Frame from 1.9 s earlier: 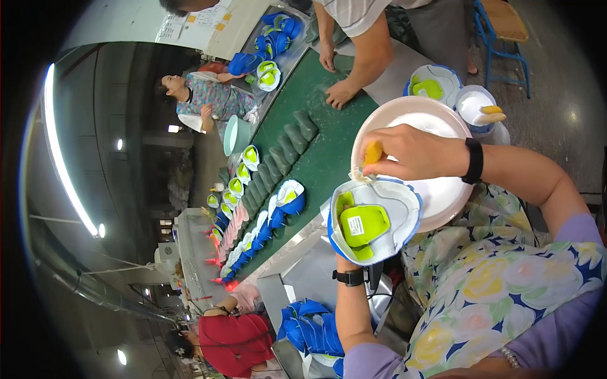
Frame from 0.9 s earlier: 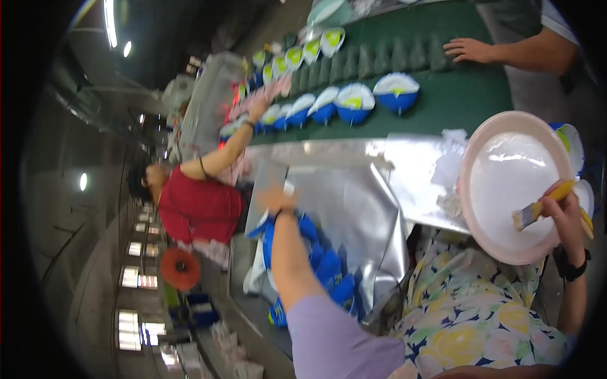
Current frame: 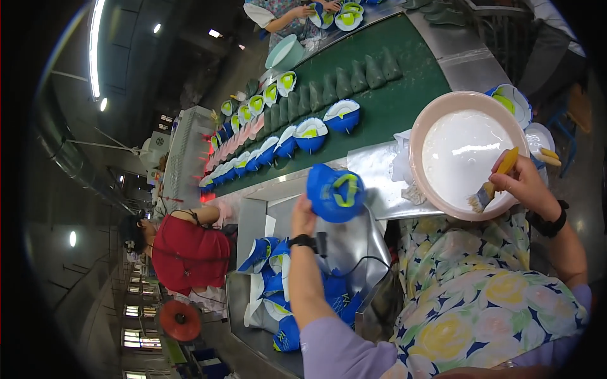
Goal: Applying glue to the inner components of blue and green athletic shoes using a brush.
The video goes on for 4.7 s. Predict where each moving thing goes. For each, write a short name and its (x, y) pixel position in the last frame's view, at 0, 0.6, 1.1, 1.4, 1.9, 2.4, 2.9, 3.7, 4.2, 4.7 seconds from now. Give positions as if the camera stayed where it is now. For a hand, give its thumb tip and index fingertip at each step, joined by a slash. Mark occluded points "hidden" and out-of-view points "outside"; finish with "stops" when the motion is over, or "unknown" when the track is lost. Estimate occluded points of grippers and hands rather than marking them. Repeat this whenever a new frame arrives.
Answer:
yellow-handled glue brush: (495, 180) (445, 171) (481, 130) (471, 114) (477, 119) (478, 133) (461, 146) (469, 129) (488, 149) (489, 158)
blue and green shoe upper: (335, 192) (353, 204) (336, 195) (462, 165) (490, 128) (484, 125) (491, 186) (455, 154) (354, 111) (353, 109)
left hand: (308, 201)/(306, 192) (348, 208)/(335, 196) (287, 193)/(296, 182) (386, 148)/(393, 145) (397, 150)/(375, 124) (397, 141)/(377, 117) (412, 174)/(423, 167) (376, 152)/(387, 143) (347, 125)/(342, 120) (350, 137)/(345, 137)
right hand: (496, 179)/(496, 173) (443, 181)/(448, 175) (480, 137)/(483, 132) (471, 126)/(470, 122) (473, 114)/(478, 114) (477, 126)/(471, 130) (455, 160)/(455, 146) (467, 142)/(470, 132) (489, 150)/(490, 148) (490, 159)/(492, 157)

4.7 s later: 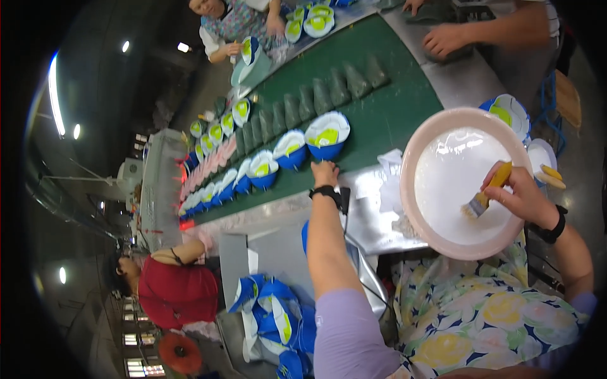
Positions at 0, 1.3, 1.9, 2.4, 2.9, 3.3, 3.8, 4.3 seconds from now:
yellow-handled glue brush: (487, 190) (486, 141) (469, 177) (485, 221) (457, 179) (480, 166) (493, 168) (503, 184)
blue and green shoe upper: (306, 237) (391, 183) (372, 177) (386, 193) (401, 211) (413, 225) (373, 194) (330, 134)
left hand: (327, 159)/(321, 158) (364, 179)/(365, 153) (376, 193)/(346, 171) unknown
right hand: (489, 192)/(491, 188) (481, 158)/(486, 149) (469, 178)/(463, 182) (477, 239)/(478, 226) (457, 190)/(457, 179) (480, 181)/(481, 173) (493, 181)/(492, 173) (509, 185)/(506, 178)

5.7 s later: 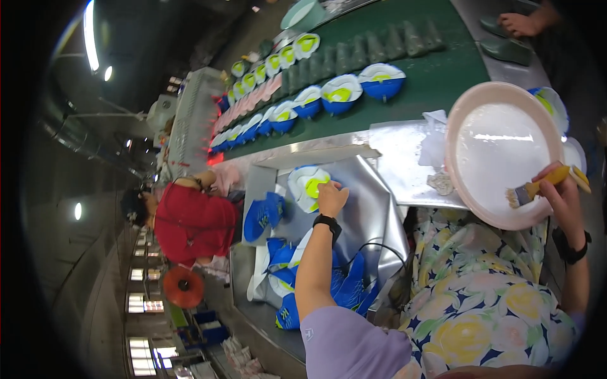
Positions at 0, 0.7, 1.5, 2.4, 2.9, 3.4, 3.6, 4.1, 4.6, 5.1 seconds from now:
yellow-handled glue brush: (539, 187) (500, 152) (511, 107) (508, 143) (511, 154) (522, 147) (516, 133) (532, 145) (530, 173) (529, 182)
blue and green shoe upper: (309, 188) (363, 191) (428, 149) (443, 130) (439, 193) (448, 177) (453, 180) (396, 103) (388, 83) (388, 83)
blue and green shoe upper: hidden (288, 221) (288, 221) (288, 221) (288, 221) (288, 221) (288, 221) (288, 221) (288, 221) (293, 202)
left hand: (337, 195)/(335, 189) (345, 207)/(334, 187) (405, 121)/(418, 121) (431, 133)/(417, 104) (422, 152)/(443, 152) (419, 155)/(433, 145) (423, 151)/(434, 141) (384, 110)/(384, 106) (319, 154)/(294, 146) (283, 213)/(277, 205)
right hand: (542, 182)/(540, 177) (494, 160)/(501, 155) (510, 116)/(512, 109) (510, 140)/(502, 146) (506, 171)/(506, 152) (518, 147)/(521, 145) (514, 148)/(517, 136) (533, 143)/(532, 141) (534, 166)/(534, 164) (531, 177)/(533, 174)

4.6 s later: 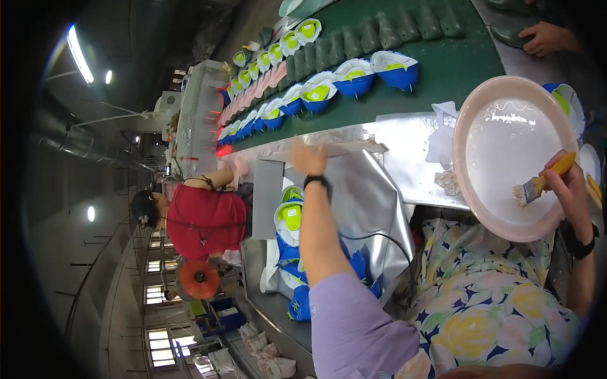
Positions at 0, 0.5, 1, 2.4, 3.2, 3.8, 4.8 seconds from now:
yellow-handled glue brush: (544, 179) (542, 191) (531, 166) (541, 138) (549, 168) (538, 158) (548, 179)
blue and green shoe upper: (290, 220) (300, 198) (394, 191) (551, 185) (559, 217) (562, 239) (417, 63)
left hand: (325, 147)/(299, 140) (291, 207)/(286, 199) (376, 174)/(379, 158) (451, 147)/(429, 109) unknown
right hand: (548, 173)/(549, 170) (545, 187)/(547, 183) (529, 166)/(532, 161) (537, 141)/(539, 141) (541, 187)/(545, 172) (535, 159)/(539, 154) (551, 178)/(553, 175)

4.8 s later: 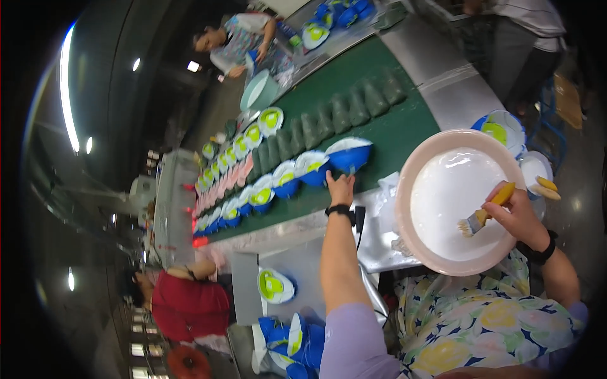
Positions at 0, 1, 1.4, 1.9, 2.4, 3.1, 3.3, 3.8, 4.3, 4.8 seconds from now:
yellow-handled glue brush: (487, 209) (443, 222) (440, 224) (463, 179) (466, 174) (468, 189) (465, 209) (467, 197) (476, 197) (482, 181)
blue and green shoe upper: (349, 155) (360, 169) stops
blue and green shoe upper: (276, 286) (319, 261) (345, 273) (363, 253) (401, 216) (394, 233) (407, 246) (410, 241) (414, 247) (352, 185)
left hand: (341, 176)/(332, 171) (294, 273)/(293, 262) (344, 271)/(340, 256) (340, 233)/(345, 216) (379, 215)/(371, 193) (361, 215)/(371, 203) (387, 225)/(406, 217) (381, 224)/(394, 214) (387, 226)/(393, 209) (340, 194)/(337, 184)
right hand: (489, 207)/(491, 203) (442, 239)/(444, 226) (445, 240)/(444, 226) (463, 188)/(465, 179) (461, 179)/(467, 172) (466, 197)/(466, 185) (464, 223)/(461, 208) (464, 205)/(469, 195) (467, 199)/(476, 189) (483, 183)/(485, 179)

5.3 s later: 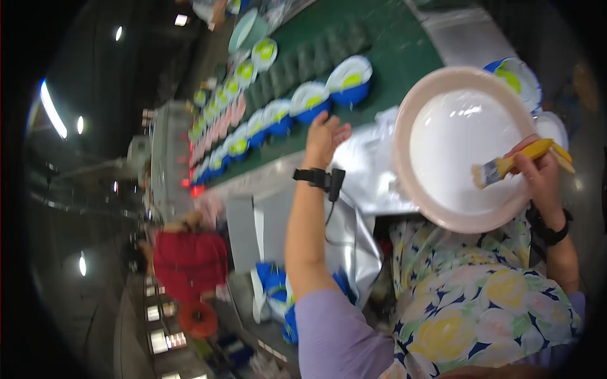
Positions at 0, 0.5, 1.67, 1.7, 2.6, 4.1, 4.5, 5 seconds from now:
yellow-handled glue brush: (512, 163) (490, 166) (507, 174) (506, 171) (485, 172) (477, 109) (475, 122) (474, 142)
blue and green shoe upper: hidden hidden (316, 246) (317, 235) (366, 139) (390, 151) (387, 141) (386, 145)
blue and green shoe upper: hidden hidden (313, 219) (313, 219) (322, 205) stops
left hand: (335, 121)/(325, 114) (308, 343)/(290, 326) (297, 240)/(295, 235) (282, 231)/(279, 226) (373, 166)/(362, 147) (374, 143)/(373, 118) (365, 147)/(358, 119) (371, 147)/(352, 123)
right hand: (517, 156)/(516, 154) (503, 151)/(500, 150) (510, 168)/(509, 160) (510, 167)/(509, 158) (485, 180)/(491, 169) (471, 124)/(479, 109) (473, 122)/(477, 117) (473, 143)/(469, 139)

